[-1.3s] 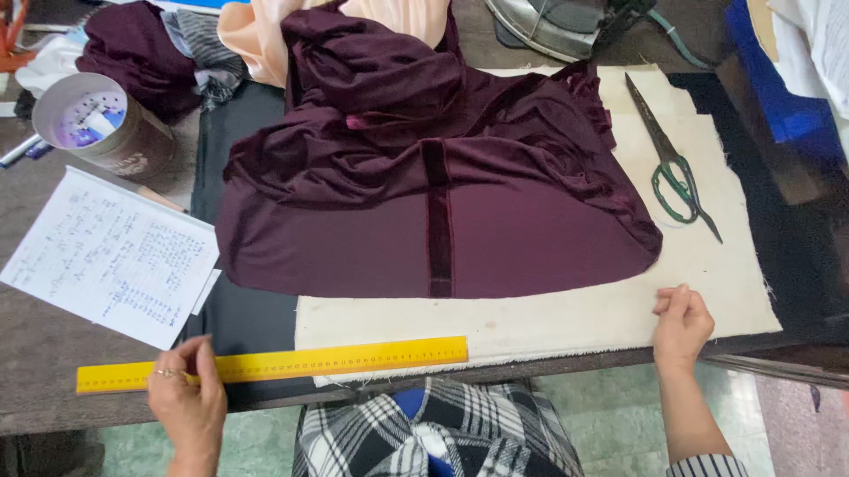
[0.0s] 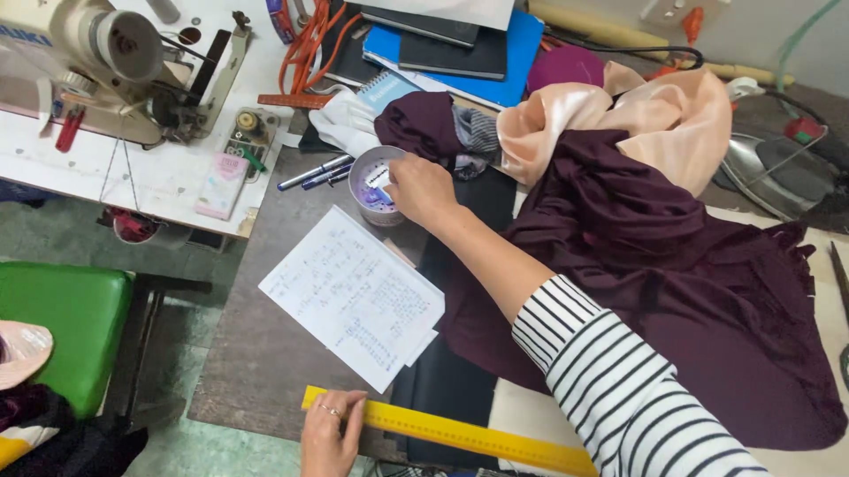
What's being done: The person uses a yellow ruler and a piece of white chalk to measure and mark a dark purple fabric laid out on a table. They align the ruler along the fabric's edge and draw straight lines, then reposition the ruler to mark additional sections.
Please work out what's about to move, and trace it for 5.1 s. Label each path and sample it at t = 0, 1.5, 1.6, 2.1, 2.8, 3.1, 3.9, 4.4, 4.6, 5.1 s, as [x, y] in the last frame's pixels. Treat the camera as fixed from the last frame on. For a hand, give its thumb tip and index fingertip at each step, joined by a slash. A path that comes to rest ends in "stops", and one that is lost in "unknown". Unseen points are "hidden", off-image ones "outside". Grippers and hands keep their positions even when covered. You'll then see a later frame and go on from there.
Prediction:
yellow ruler: [454, 433] [419, 397] outside [571, 419] [578, 438] [608, 453] outside outside outside outside
white tailor's chalk: [379, 176] [831, 359] [825, 365] [798, 376] [772, 384] [775, 387] [783, 418] [787, 415] [781, 412] [767, 397]
left hand: [360, 402]/[365, 395] [447, 476]/outside outside [597, 423]/[580, 428] [603, 441]/[589, 450] [635, 451]/[619, 454] outside outside outside outside
right hand: [387, 187]/[399, 186] [821, 358]/[821, 348] [817, 363]/[820, 357] [792, 370]/[783, 364] [764, 377]/[753, 371] [767, 382]/[756, 375] [774, 415]/[764, 402] [777, 407]/[774, 402] [771, 402]/[770, 400] [761, 389]/[750, 382]

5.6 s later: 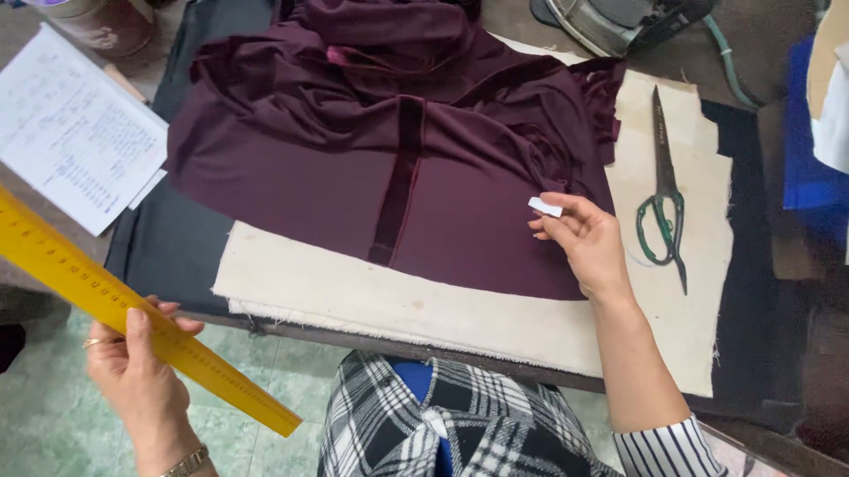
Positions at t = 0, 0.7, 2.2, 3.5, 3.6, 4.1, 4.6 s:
yellow ruler: [119, 305] [160, 299] [161, 382] stops
white tailor's chalk: [545, 207] [455, 184] [267, 191] [271, 180] [268, 177] [275, 172] [275, 178]
left hand: [136, 307]/[148, 305] [149, 268]/[130, 246] [225, 289]/[217, 261] stops
right hand: [544, 220]/[543, 199] [455, 182]/[455, 178] [268, 190]/[263, 185] [279, 187]/[261, 175] [275, 183]/[261, 172] [279, 173]/[270, 168] [280, 177]/[273, 173]

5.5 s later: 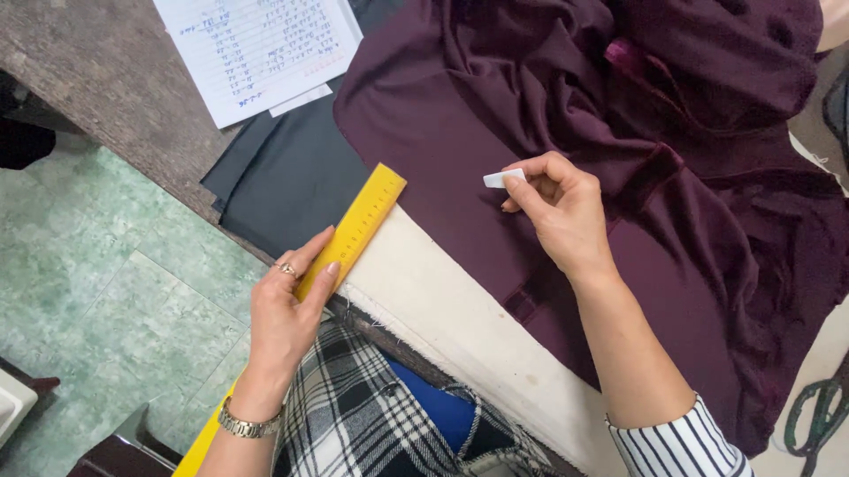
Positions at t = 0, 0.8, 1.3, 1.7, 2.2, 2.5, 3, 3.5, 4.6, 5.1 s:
yellow ruler: [241, 382] [250, 372] stops
white tailor's chalk: [501, 178] [493, 186] [490, 189] [485, 193] [467, 198] [466, 200] [465, 202] [465, 203] [459, 203] [457, 202]
left hand: [335, 266]/[333, 228] [349, 275]/[350, 241] [346, 277]/[349, 241] [357, 286]/[363, 250] [359, 284]/[364, 249] [359, 283]/[366, 249] [360, 285]/[365, 249] [359, 288]/[364, 255] [353, 288]/[358, 257] [350, 289]/[355, 257]
right hand: [507, 180]/[504, 170] [497, 190]/[496, 181] [494, 191]/[489, 184] [488, 196]/[486, 187] [467, 201]/[465, 193] [468, 203]/[466, 195] [467, 205]/[465, 196] [467, 204]/[466, 195] [462, 204]/[460, 196] [460, 204]/[458, 195]

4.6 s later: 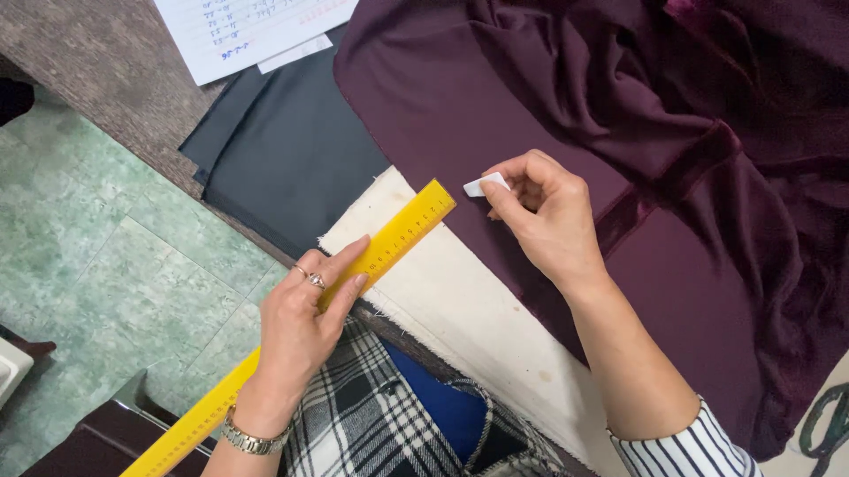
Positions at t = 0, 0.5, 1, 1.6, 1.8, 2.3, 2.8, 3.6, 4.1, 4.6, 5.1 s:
yellow ruler: [251, 367] [249, 367] [245, 385] [240, 397] [250, 389] [259, 383] [254, 385] [272, 413] [302, 417] [301, 423] [302, 425]
white tailor's chalk: [483, 186] [481, 185] [470, 189] [543, 212] [528, 205] [499, 194] [481, 194] [545, 224] [525, 221] [516, 225] [562, 267]
left hand: [360, 277]/[366, 243] [356, 278]/[362, 242] [360, 280]/[371, 239] [335, 269]/[336, 230] [355, 277]/[360, 240] [368, 283]/[376, 246] [365, 282]/[374, 246] [376, 306]/[380, 266] [406, 316]/[416, 280] stops
right hand: [486, 187]/[484, 177] [484, 186]/[483, 177] [470, 188]/[471, 185] [548, 216]/[545, 209] [531, 212]/[528, 200] [504, 199]/[502, 190] [487, 196]/[479, 186] [547, 221]/[533, 219] [534, 228]/[530, 218] [521, 228]/[520, 222] [556, 271]/[556, 272]

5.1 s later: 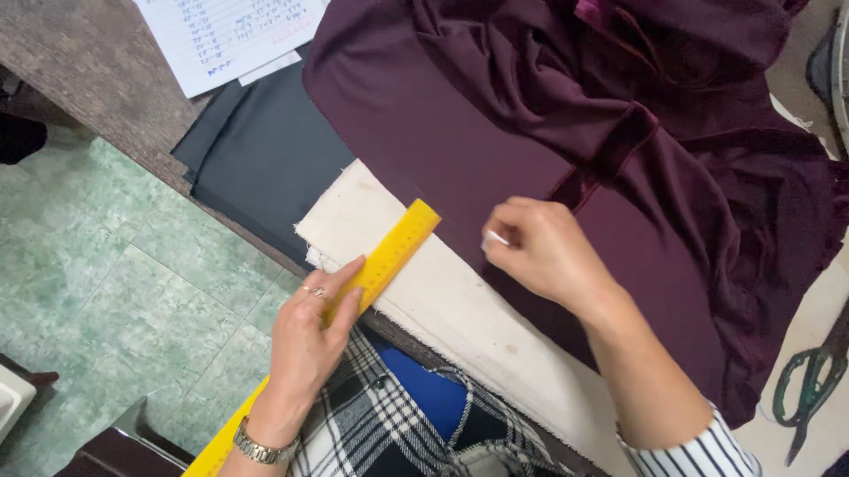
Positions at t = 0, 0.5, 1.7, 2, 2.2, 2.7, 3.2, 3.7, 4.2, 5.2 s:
yellow ruler: [261, 391] [299, 421] [294, 435] [323, 444] [323, 442] [322, 446] [315, 450] [352, 473] [353, 472] outside
white tailor's chalk: [496, 238] [498, 228] [516, 255] [522, 246] [512, 251] [502, 254] [511, 257] [541, 269] [525, 277] [578, 291]
left hand: [358, 295]/[366, 261] [394, 323]/[398, 287] [384, 329]/[385, 294] [411, 345]/[416, 311] [409, 343]/[414, 310] [407, 341]/[412, 308] [406, 339]/[412, 308] [437, 371]/[439, 333] [435, 370]/[438, 335] [445, 384]/[441, 349]
right hand: [491, 243]/[492, 244] [501, 233]/[497, 222] [513, 262]/[512, 259] [527, 250]/[520, 243] [517, 254]/[510, 247] [505, 256]/[501, 252] [503, 261]/[503, 260] [543, 273]/[539, 262] [528, 280]/[523, 271] [582, 291]/[571, 295]

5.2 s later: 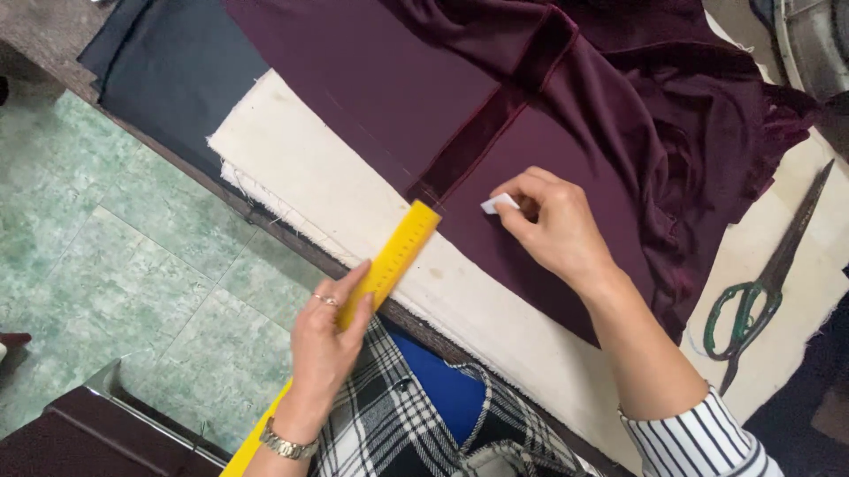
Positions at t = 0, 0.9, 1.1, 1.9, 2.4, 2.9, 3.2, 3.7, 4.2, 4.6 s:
yellow ruler: [285, 392] [300, 394] [303, 398] [337, 416] [344, 426] [379, 437] [382, 442] [400, 416] [307, 330] [297, 304]
white tailor's chalk: [497, 203] [461, 210] [497, 236] [501, 237] [535, 267] [531, 261] [532, 263] [571, 291] [590, 294] [590, 291]
left hand: [368, 299]/[364, 264] [386, 304]/[390, 268] [387, 304]/[392, 271] [417, 322]/[417, 288] [422, 327]/[421, 292] [451, 347]/[448, 312] [451, 347]/[446, 312] [442, 351]/[442, 318] [317, 304]/[296, 271] [313, 280]/[298, 246]
right hand: [501, 202]/[491, 207] [463, 209]/[458, 208] [488, 240]/[490, 242] [503, 236]/[496, 237] [536, 273]/[532, 278] [533, 261]/[524, 261] [532, 264]/[525, 262] [572, 295]/[574, 303] [598, 293]/[581, 290] [585, 300]/[576, 288]

